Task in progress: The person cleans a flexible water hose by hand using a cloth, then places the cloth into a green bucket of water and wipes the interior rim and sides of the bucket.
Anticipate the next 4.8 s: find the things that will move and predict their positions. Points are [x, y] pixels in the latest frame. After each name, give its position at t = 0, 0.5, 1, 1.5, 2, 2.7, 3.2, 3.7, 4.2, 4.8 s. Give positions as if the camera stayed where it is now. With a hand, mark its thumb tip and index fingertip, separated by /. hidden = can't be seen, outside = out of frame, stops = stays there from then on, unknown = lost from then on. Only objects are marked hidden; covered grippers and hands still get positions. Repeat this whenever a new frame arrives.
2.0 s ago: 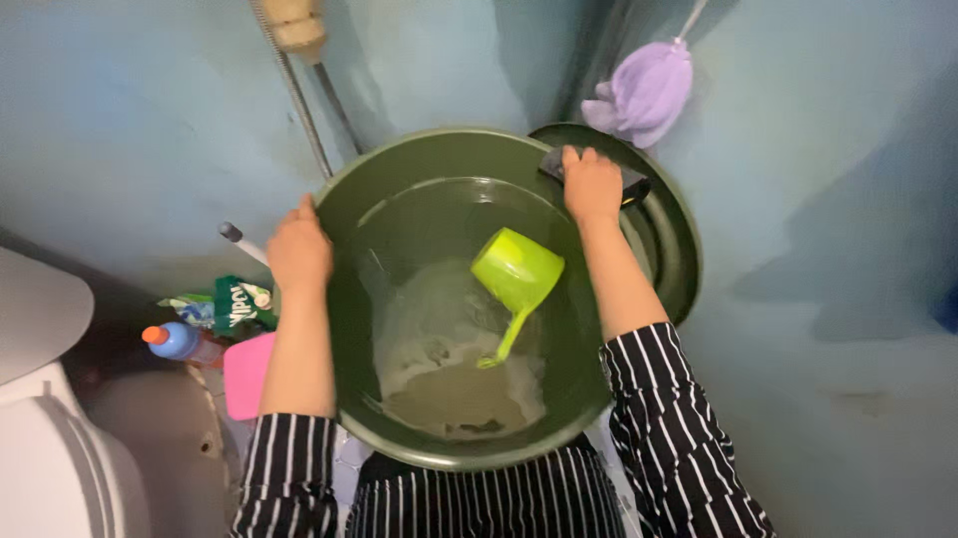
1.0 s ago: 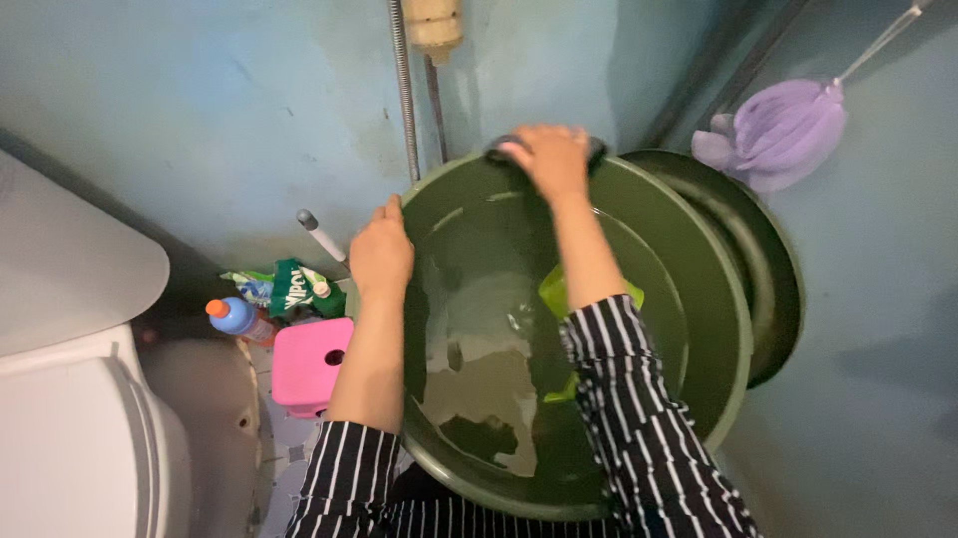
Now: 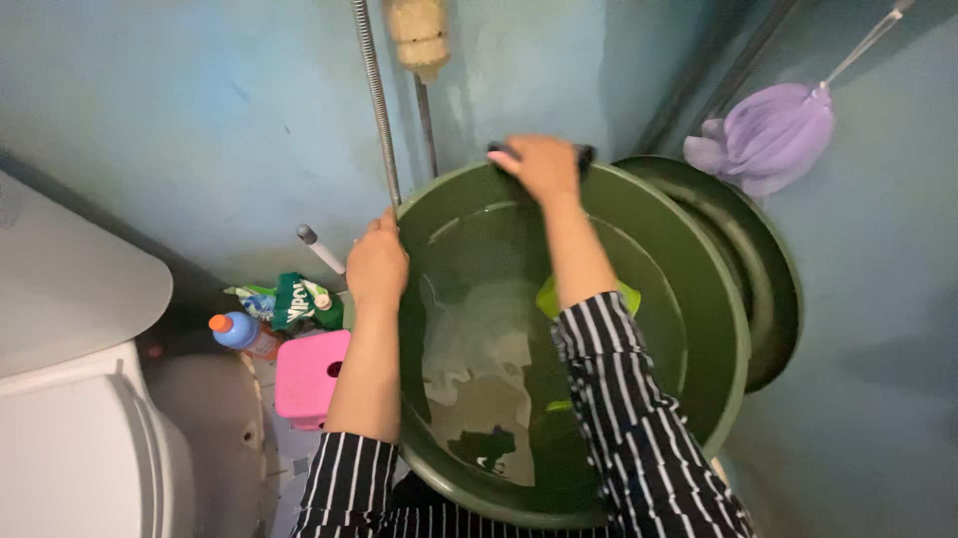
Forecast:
gray and yellow cloth: [542, 157] [638, 206] [704, 358] outside outside outside outside [340, 402] [354, 441] [339, 404]
left hand: [389, 237]/[388, 211] [381, 233]/[380, 218] [374, 275]/[370, 231] [382, 384]/[378, 340] [377, 396]/[385, 357] [357, 389]/[363, 363] [288, 500]/[284, 473] [250, 534]/[250, 504] [262, 487]/[272, 458] [239, 501]/[252, 474]
right hand: [489, 158]/[512, 153] [630, 218]/[632, 184] [696, 385]/[699, 344] outside outside outside outside [324, 418]/[307, 382] [347, 460]/[328, 421] [325, 407]/[307, 359]

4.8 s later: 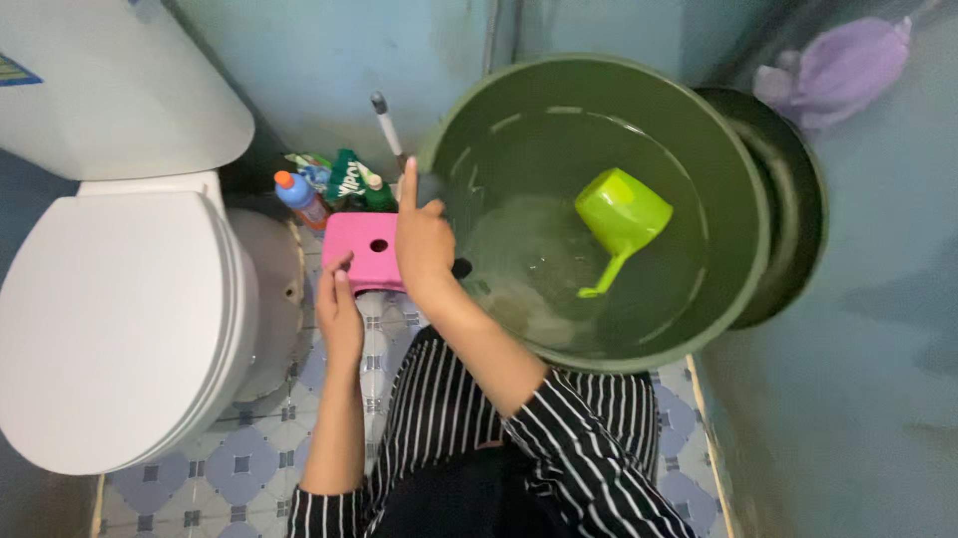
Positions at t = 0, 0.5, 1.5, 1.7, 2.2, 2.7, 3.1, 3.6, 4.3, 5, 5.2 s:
gray and yellow cloth: [437, 217] [611, 394] [695, 385] [753, 330] [747, 296] [751, 178] [715, 119] [625, 74] [514, 98] [582, 75] [631, 75]
left hand: [340, 272]/[350, 255] [512, 285]/[519, 266] [572, 285]/[569, 267] [573, 284]/[570, 268] [553, 248]/[555, 227] [473, 150]/[465, 107] [483, 153]/[480, 113] [485, 148]/[482, 111] [471, 152]/[461, 117] stops
right hand: [421, 218]/[420, 163] [581, 404]/[609, 393] [680, 395]/[691, 378] [757, 325]/[761, 319] [730, 314]/[807, 276] [739, 184]/[765, 170] [698, 129]/[721, 109] [609, 85]/[617, 52] [516, 94]/[496, 79] [580, 66]/[572, 55] [632, 75]/[634, 56]

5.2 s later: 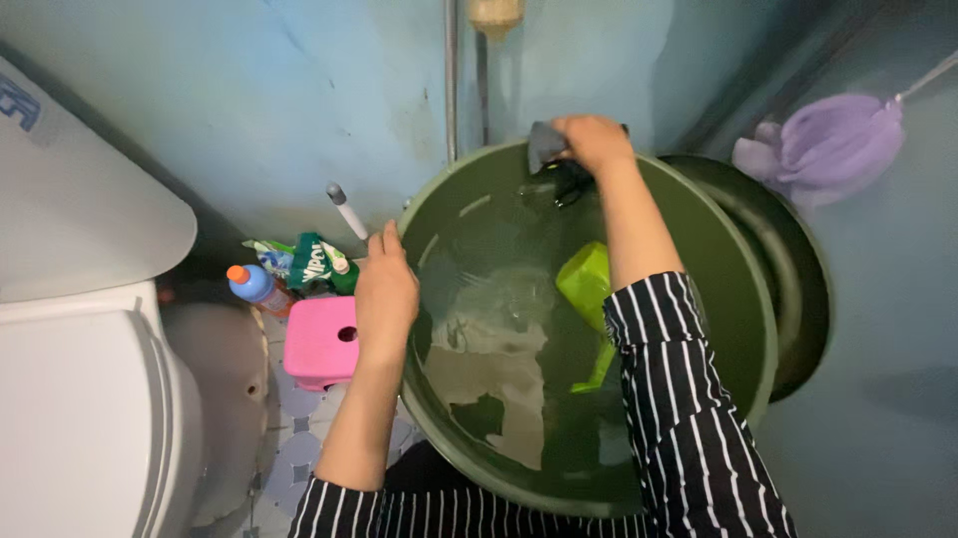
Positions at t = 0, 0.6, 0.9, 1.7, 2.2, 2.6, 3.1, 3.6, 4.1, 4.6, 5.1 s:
gray and yellow cloth: [563, 152] [689, 226] [710, 281] [701, 378] [837, 311] [721, 328] [664, 497] [787, 462] [743, 414] [749, 422] [853, 468]
dark green round bucket lid: [775, 269] [775, 269] [775, 269] [775, 269] [775, 269] [775, 269] [775, 269] [775, 269] [762, 316] [755, 327] [786, 417]
left hand: [397, 263]/[387, 224] [406, 251]/[399, 226] [403, 248]/[398, 225] [404, 248]/[396, 222] [406, 248]/[399, 221] [456, 320]/[454, 284] [502, 384]/[503, 350] [627, 441]/[636, 413] [690, 454]/[691, 424] [680, 448]/[684, 423] [680, 454]/[685, 431]
right hand: [563, 153]/[561, 135] [686, 235]/[713, 216] [709, 298]/[732, 265] [688, 384]/[715, 350] [819, 336]/[843, 294] [718, 344]/[757, 311] [686, 501]/[693, 469] [787, 452]/[818, 443] [773, 377]/[826, 380] [781, 385]/[798, 375] [846, 410]/[851, 411]

